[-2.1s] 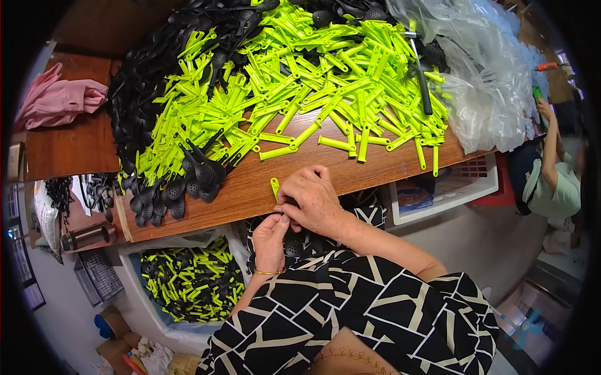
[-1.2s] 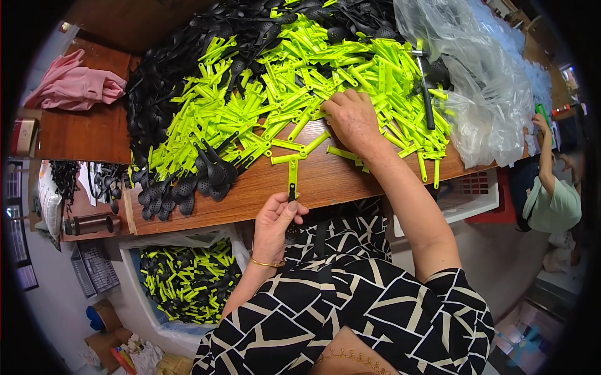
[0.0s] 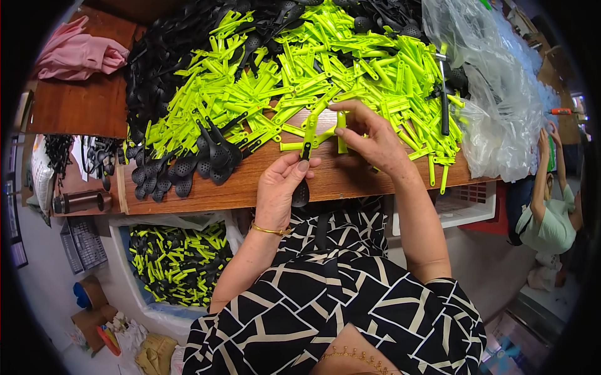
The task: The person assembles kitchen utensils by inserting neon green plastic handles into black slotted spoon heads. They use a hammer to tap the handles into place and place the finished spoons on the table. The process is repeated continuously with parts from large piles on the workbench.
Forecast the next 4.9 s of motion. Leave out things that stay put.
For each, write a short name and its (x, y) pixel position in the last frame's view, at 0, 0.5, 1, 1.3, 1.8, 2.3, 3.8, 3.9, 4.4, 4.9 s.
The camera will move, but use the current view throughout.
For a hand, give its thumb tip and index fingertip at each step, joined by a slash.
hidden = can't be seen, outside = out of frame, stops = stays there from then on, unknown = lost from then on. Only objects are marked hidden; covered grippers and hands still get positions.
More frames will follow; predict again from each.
black slotted spoon head: (301, 187) (303, 192) (299, 170) (296, 182) (294, 157) hidden hidden hidden hidden hidden
neon green handle piece: (310, 134) (320, 165) (313, 146) (309, 140) (309, 135) (314, 136) stops
neon green handle cover: hidden hidden hidden hidden hidden hidden (373, 126) (375, 125) (374, 129) (360, 157)
left hand: (306, 165)/(308, 153) (306, 190)/(308, 179) (302, 169)/(303, 162) (300, 165)/(301, 158) (298, 164)/(294, 146) (307, 125)/(307, 109) (303, 102)/(301, 92) (308, 105)/(306, 96) (307, 108)/(305, 97) (310, 114)/(308, 101)
right hand: (338, 132)/(333, 110) (345, 142)/(338, 124) (401, 121)/(398, 111) (397, 113)/(396, 102) (387, 87)/(394, 83) (373, 92)/(380, 89) (348, 119)/(342, 109) (350, 119)/(343, 109) (347, 123)/(340, 114) (345, 126)/(338, 115)

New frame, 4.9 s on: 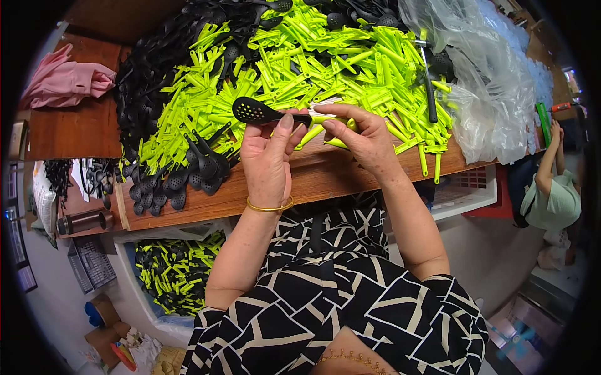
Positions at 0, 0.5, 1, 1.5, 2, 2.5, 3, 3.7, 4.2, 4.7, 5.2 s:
black slotted spoon head: (262, 112) (289, 238) (300, 229) (297, 218) (292, 207) (297, 215) (298, 218) (290, 222) (293, 240) (299, 223) (294, 233)
neon green handle piece: (324, 119) (313, 211) (305, 178) (299, 177) (297, 195) (303, 205) hidden hidden hidden (296, 183) (298, 188)
neon green handle cover: (344, 155) (334, 181) (326, 202) (328, 193) (321, 186) (337, 198) (334, 206) (299, 203) (298, 207) (301, 197) (329, 173)
left hand: (287, 117)/(284, 105) (287, 224)/(316, 222) (301, 209)/(311, 207) (297, 209)/(307, 203) (292, 214)/(291, 205) (294, 218)/(296, 209) (292, 222)/(294, 214) (289, 219)/(298, 221) (293, 220)/(304, 222) (299, 213)/(305, 214) (296, 214)/(300, 206)
right hand: (326, 125)/(318, 115) (328, 206)/(315, 203) (310, 202)/(304, 191) (304, 192)/(301, 181) (308, 192)/(302, 186) (318, 209)/(308, 204) (315, 218)/(305, 210) (295, 210)/(293, 206) (297, 211)/(293, 205) (296, 206)/(295, 200) (308, 175)/(305, 156)

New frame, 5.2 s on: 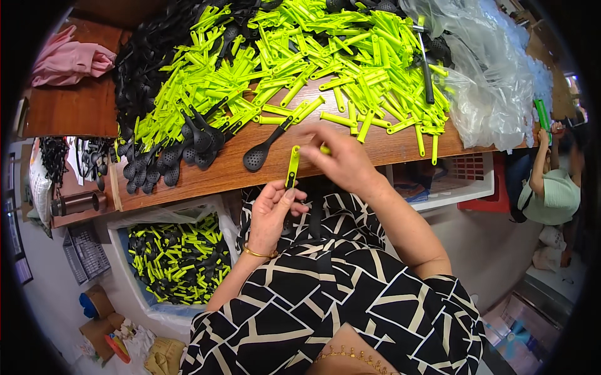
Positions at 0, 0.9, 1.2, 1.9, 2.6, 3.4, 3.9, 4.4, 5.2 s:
black slotted spoon head: (288, 211) (274, 187) (296, 182) (294, 154) (283, 148) (275, 160) stops
neon green handle piece: (293, 165) (281, 143) (298, 122) (313, 130) (299, 123) (312, 129) stops
black slotted spoon head: hidden hidden hidden hidden hidden hidden (243, 58) (290, 77) (314, 108)
neon green handle piece: hidden hidden hidden hidden hidden hidden (300, 63) (311, 107) (325, 100)
neon green handle cover: (325, 149) (348, 113) (355, 101) hidden hidden hidden hidden hidden hidden
neon green handle cover: hidden (343, 48) (329, 96) (338, 111) hidden hidden hidden hidden hidden
left hand: (291, 191)/(294, 184) (280, 169)/(282, 156) (298, 152)/(301, 140) (299, 154)/(300, 138) (297, 147)/(296, 139) (247, 32)/(235, 31) (248, 45)/(255, 40) (293, 99)/(296, 76) (309, 119)/(313, 103)
right hand: (304, 151)/(301, 132) (342, 67)/(346, 66) (327, 100)/(327, 96) (335, 115)/(341, 104) (338, 60)/(336, 50) (317, 55)/(314, 52) (303, 66)/(300, 58) (313, 118)/(309, 106) (338, 106)/(333, 90)

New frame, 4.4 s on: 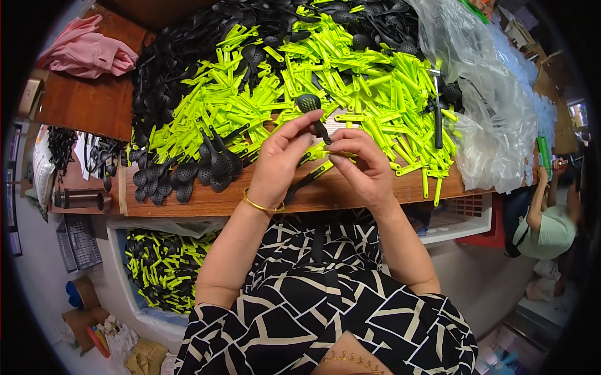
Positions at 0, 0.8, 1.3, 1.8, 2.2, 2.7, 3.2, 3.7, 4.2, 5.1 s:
black slotted spoon head: (314, 114) (334, 150) (315, 213) (298, 250) (318, 226) (316, 219) (316, 243) (315, 242) (315, 237) (305, 181)
neon green handle piece: (331, 147) (345, 145) (325, 208) (315, 232) (317, 222) (320, 211) (322, 200) (320, 197) (326, 194) (322, 152)
left hand: (315, 137)/(319, 113) (328, 159)/(334, 144) (328, 216)/(319, 212) (308, 235)/(320, 229) (319, 226)/(326, 222) (317, 220)/(321, 212) (318, 220)/(321, 214) (318, 220)/(323, 211) (320, 220)/(325, 212) (311, 180)/(317, 163)
right hand: (331, 158)/(329, 146) (357, 151)/(355, 136) (334, 212)/(335, 202) (333, 230)/(315, 227) (341, 224)/(327, 218) (333, 218)/(324, 213) (317, 216)/(318, 180) (317, 210)/(316, 180) (403, 112)/(396, 105) (362, 176)/(365, 166)

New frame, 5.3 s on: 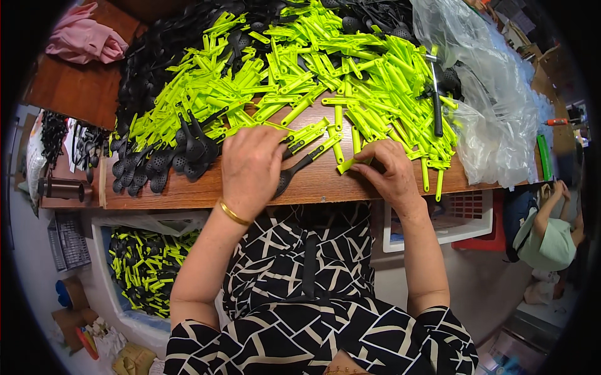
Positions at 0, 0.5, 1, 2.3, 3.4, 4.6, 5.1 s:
black slotted spoon head: (285, 155) (261, 172) stops
black slotted spoon head: hidden hidden hidden (331, 172) (329, 193) (298, 212) (296, 236)
neon green handle piece: hidden hidden hidden (353, 156) (344, 184) (304, 179) (302, 182)
left hand: (282, 149)/(284, 135) (275, 27)/(280, 21) (263, 38)/(259, 14) (328, 186)/(336, 145) (332, 199)/(343, 177) (304, 209)/(308, 202) (301, 208)/(307, 204)
right hand: (356, 168)/(363, 159) (369, 148)/(368, 135) (377, 148)/(377, 138) (344, 181)/(344, 172) (351, 185)/(349, 174) (307, 205)/(315, 195) (373, 79)/(366, 61)

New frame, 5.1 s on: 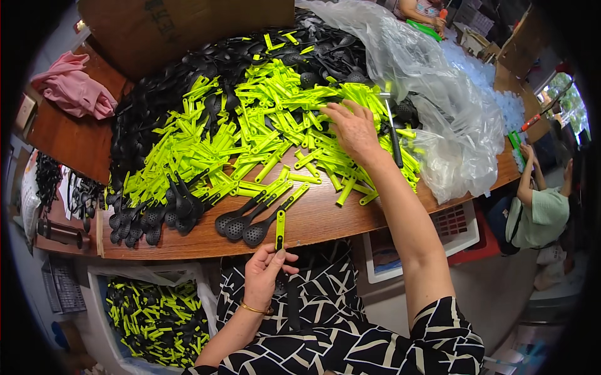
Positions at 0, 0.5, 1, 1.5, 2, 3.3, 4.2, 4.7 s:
black slotted spoon head: (280, 277) (282, 268) (283, 269) (283, 269) (283, 269) (284, 252) (286, 266) (287, 278)
neon green handle piece: (280, 229) (292, 218) (294, 220) (294, 220) (294, 221) (294, 203) (302, 234) (289, 231)
neon green handle cover: hidden hidden hidden hidden hidden (303, 211) (304, 229) (290, 228)
left hand: (282, 252)/(287, 247) (289, 243)/(294, 237) (290, 245)/(294, 237) (290, 244)/(295, 238) (289, 245)/(294, 240) (289, 236)/(289, 215) (299, 252)/(300, 244) (289, 247)/(298, 254)
right hand: (335, 126)/(326, 110) (349, 127)/(344, 118) (348, 127)/(346, 119) (361, 142)/(357, 133) (330, 85)/(332, 67) (317, 213)/(303, 205) (301, 247)/(291, 212) (394, 141)/(397, 129)

